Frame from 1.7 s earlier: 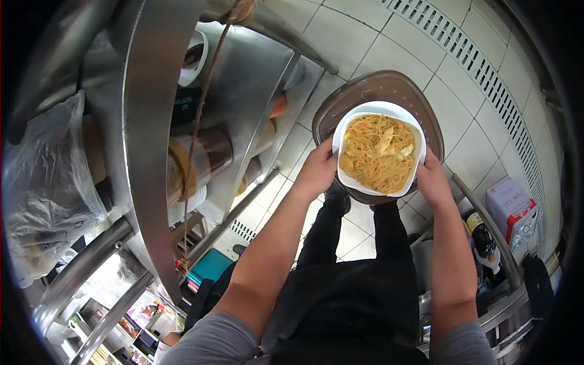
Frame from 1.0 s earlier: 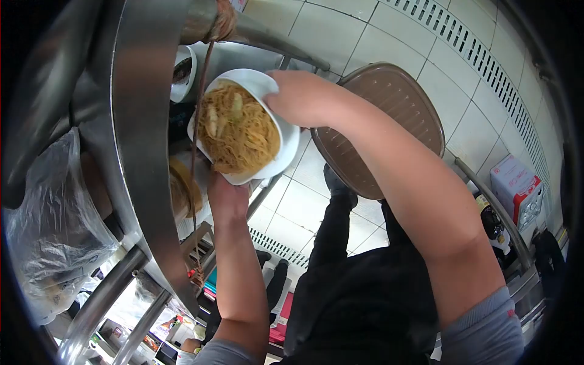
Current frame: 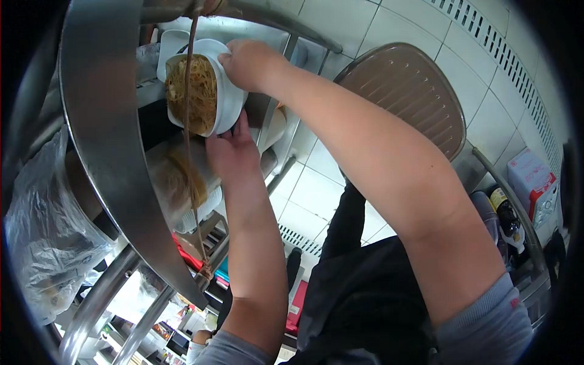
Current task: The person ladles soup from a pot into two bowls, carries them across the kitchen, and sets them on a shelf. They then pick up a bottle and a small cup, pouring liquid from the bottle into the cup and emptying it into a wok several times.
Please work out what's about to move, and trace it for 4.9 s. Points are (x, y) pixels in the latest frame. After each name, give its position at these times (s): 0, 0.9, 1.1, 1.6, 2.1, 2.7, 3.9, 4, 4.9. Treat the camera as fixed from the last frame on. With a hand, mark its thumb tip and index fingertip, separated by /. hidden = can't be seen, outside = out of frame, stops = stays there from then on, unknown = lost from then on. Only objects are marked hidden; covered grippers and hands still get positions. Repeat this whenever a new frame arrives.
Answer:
white squarish bowl of noodles: (203, 89) (225, 95) (225, 95) (225, 95) (225, 95) (225, 95) (225, 95) (225, 95) hidden
round white bowl of soup: hidden hidden (103, 228) (103, 228) (103, 228) (104, 214) outside outside hidden
left hand: (207, 120)/(213, 106) (305, 288)/(312, 274) (287, 327)/(293, 315) (188, 293)/(194, 288) (120, 209)/(126, 209) (107, 207)/(112, 204) (177, 358)/(181, 353) outside unknown
right hand: (218, 56)/(231, 51) (415, 237)/(422, 224) (406, 270)/(412, 254) (381, 302)/(384, 293) (298, 337)/(310, 324) (237, 331)/(248, 325) (344, 363)/(353, 351) outside unknown

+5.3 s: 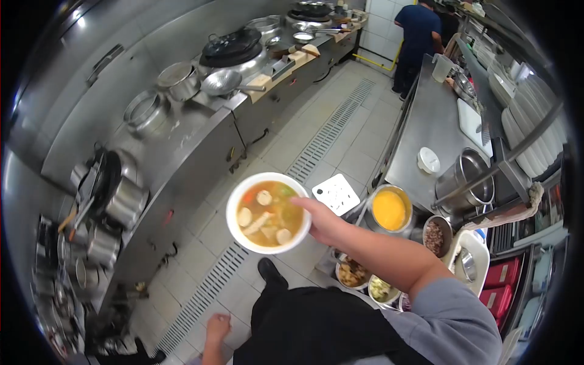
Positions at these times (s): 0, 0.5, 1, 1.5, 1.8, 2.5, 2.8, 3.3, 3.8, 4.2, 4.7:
round white bowl of soup: (269, 213) (292, 152) (335, 131) (360, 98) (371, 86) (394, 68) (398, 62) (401, 76) (406, 82) (410, 85) (418, 96)
left hand: (228, 313)/(225, 316) (196, 196)/(194, 194) (229, 141)/(229, 141) (283, 65)/(285, 68) (342, 57)/(344, 64) (385, 69)/(384, 72) (388, 70)/(388, 73) (396, 82)/(395, 83) (402, 86)/(401, 88) (407, 87)/(405, 88) (414, 96)/(413, 98)
right hand: (293, 197)/(282, 201) (317, 154)/(312, 158) (353, 137)/(348, 142) (372, 101)/(368, 106) (382, 91)/(379, 96) (402, 82)/(398, 86) (412, 86)/(406, 90) (428, 104)/(432, 110) (429, 101)/(436, 107) (430, 100)/(436, 106) (399, 100)/(401, 101)

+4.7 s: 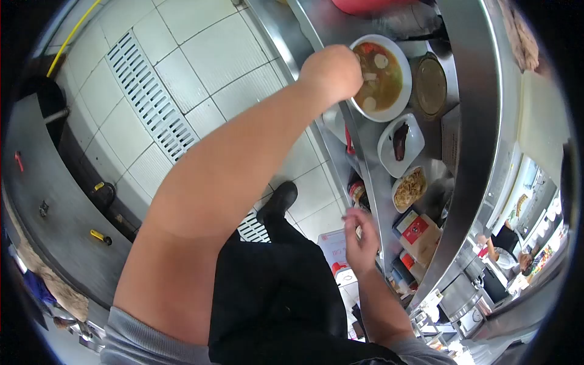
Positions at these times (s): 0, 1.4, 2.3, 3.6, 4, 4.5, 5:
round white bowl of soup: (377, 78) hidden (396, 74) stops
left hand: (347, 71)/(344, 73) (213, 333)/(207, 316) (194, 350)/(188, 334) unknown
right hand: (352, 219)/(357, 207) (349, 308)/(353, 293) (334, 283)/(334, 263) unknown

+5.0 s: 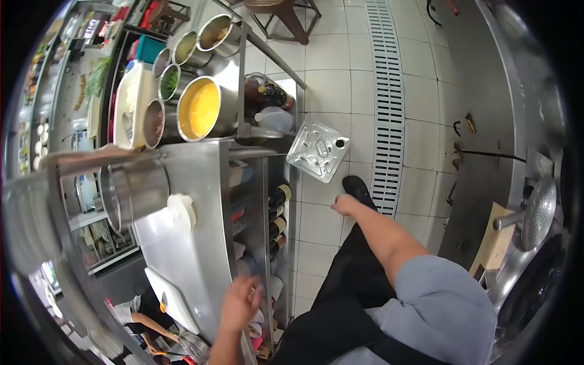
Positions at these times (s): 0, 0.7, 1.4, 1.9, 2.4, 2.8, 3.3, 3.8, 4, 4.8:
large jug with red cap and yellow label: (255, 88) (255, 88) (252, 79) (263, 77) (341, 146) (280, 298) (198, 337) (196, 333) (203, 335) (196, 331)
left hand: (259, 287)/(256, 277) (248, 211)/(248, 204) (249, 212)/(248, 208) (250, 210)/(248, 201) (253, 202)/(249, 193) (271, 355)/(250, 314) (169, 364)/(172, 354) (174, 348)/(180, 347) (223, 344)/(204, 343) (228, 213)/(203, 193)
right hand: (331, 205)/(336, 202) (284, 95)/(287, 98) (232, 80)/(235, 80) (267, 91)/(272, 86) (316, 145)/(331, 146) (271, 349)/(274, 341) (273, 344)/(258, 337) (328, 272)/(327, 263) (334, 239)/(334, 231) (272, 101)/(281, 86)

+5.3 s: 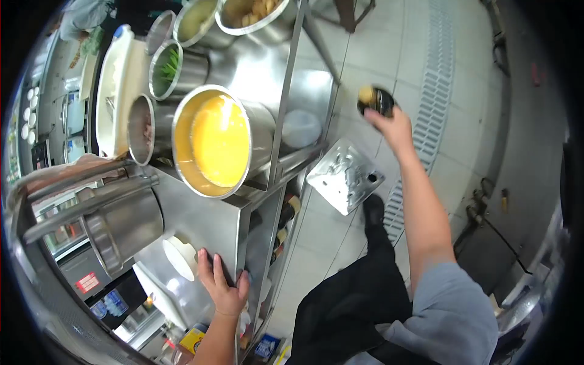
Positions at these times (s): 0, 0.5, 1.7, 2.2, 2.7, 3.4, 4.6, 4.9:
dark soy sauce bottle with gold cap: (376, 102) (343, 344) outside outside outside outside outside outside
left hand: (241, 270)/(214, 254) outside/(316, 357) outside outside outside outside outside outside
right hand: (367, 111)/(376, 110) outside/(364, 343) outside outside outside outside outside outside

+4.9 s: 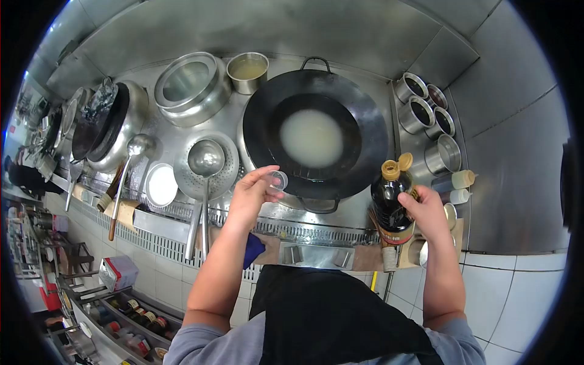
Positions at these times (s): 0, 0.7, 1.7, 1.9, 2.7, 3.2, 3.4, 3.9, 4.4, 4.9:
dark soy sauce bottle with gold cap: (392, 204) (386, 207) (380, 193) (381, 195) (389, 195) (408, 226) (414, 229) (354, 279) (147, 338) (124, 329)
small clear plastic cup: (277, 181) (319, 169) (336, 155) (337, 155) (325, 138) (331, 151) (335, 159) (358, 207) (75, 338) (127, 359)
left hand: (268, 180)/(273, 164) (321, 178)/(316, 159) (333, 163)/(329, 144) (334, 164)/(329, 143) (319, 144)/(319, 132) (339, 87)/(341, 77) (297, 125)/(291, 120) (357, 239)/(364, 194) (81, 350)/(71, 334) (119, 362)/(118, 359)
right hand: (398, 194)/(399, 195) (386, 196)/(391, 197) (359, 175)/(386, 181) (360, 175)/(385, 182) (388, 177)/(395, 189) (406, 221)/(406, 220) (413, 225)/(412, 222) (376, 256)/(376, 256) (130, 332)/(140, 329) (119, 331)/(125, 327)

